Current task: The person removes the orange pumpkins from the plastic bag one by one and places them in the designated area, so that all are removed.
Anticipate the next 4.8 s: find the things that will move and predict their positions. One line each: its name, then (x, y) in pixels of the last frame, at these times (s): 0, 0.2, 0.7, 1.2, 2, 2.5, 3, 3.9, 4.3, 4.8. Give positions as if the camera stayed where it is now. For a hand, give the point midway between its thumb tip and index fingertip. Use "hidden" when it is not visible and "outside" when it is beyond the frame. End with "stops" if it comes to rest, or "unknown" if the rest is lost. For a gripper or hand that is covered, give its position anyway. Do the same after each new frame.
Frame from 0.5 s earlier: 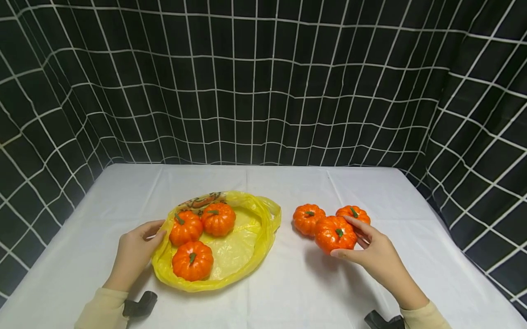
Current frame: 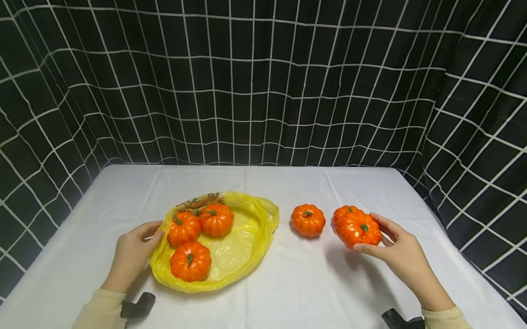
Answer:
small orange pumpkin: (359, 231) (372, 228) (386, 224) (394, 219) stops
right hand: (364, 222) (375, 219) (389, 215) (398, 211) (398, 211) (397, 212) (397, 212) (332, 198) (291, 203) (259, 210)

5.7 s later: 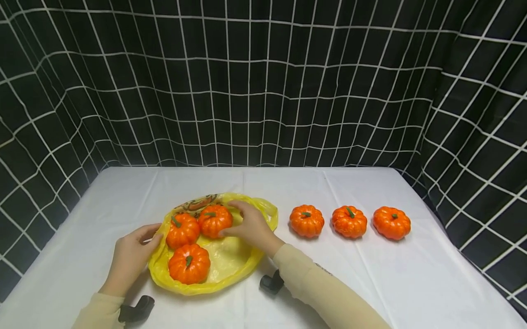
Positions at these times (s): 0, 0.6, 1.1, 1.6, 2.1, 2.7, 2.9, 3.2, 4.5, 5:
small orange pumpkin: (215, 221) (215, 221) (215, 221) (228, 227) (265, 237) (296, 251) (306, 255) (314, 259) (319, 265) (320, 265)
right hand: (238, 212) (232, 212) (233, 213) (246, 219) (280, 229) (309, 242) (318, 245) (325, 249) (329, 255) (316, 246)

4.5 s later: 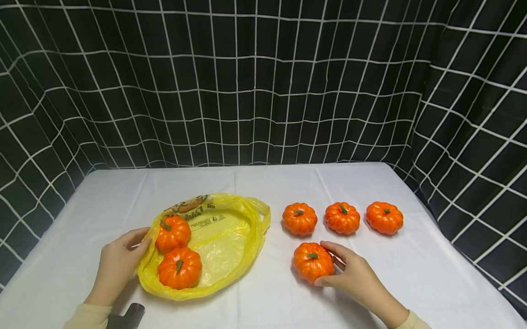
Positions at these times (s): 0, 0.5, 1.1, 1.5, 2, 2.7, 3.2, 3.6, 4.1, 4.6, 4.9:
small orange pumpkin: (180, 269) (180, 269) (180, 269) (180, 269) (180, 269) (181, 267) (181, 268) (192, 261) (220, 253) (251, 249) (273, 245)
right hand: (323, 252) (309, 244) (252, 244) (227, 246) (209, 249) (201, 253) (201, 254) (211, 247) (238, 239) (268, 237) (289, 234)

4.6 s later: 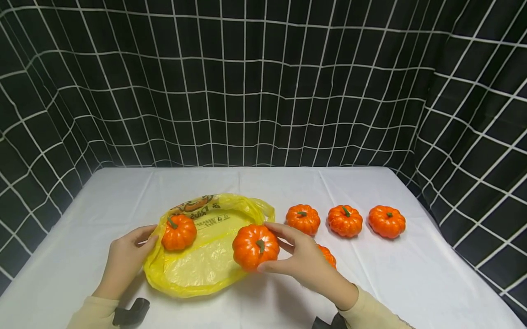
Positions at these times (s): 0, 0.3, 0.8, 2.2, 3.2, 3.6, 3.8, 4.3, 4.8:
small orange pumpkin: (255, 249) (277, 245) (312, 247) (361, 254) (365, 260) stops
right hand: (273, 237) (293, 235) (324, 235) (370, 243) (373, 247) (373, 247) (373, 247) (356, 228) (289, 222)

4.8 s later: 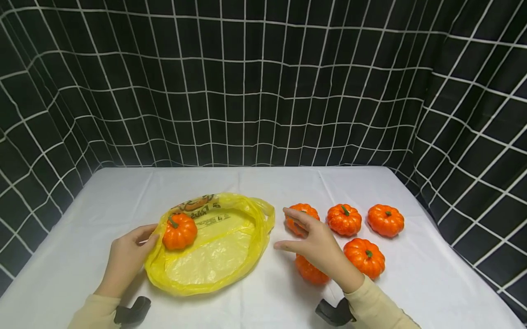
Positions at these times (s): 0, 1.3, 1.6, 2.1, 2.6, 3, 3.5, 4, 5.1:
small orange pumpkin: (179, 232) (179, 232) (179, 231) (180, 232) (181, 232) (196, 233) (244, 231) (316, 231) (404, 243)
right hand: (289, 221) (209, 219) (202, 220) (201, 222) (203, 223) (217, 225) (263, 224) (330, 224) (412, 236)

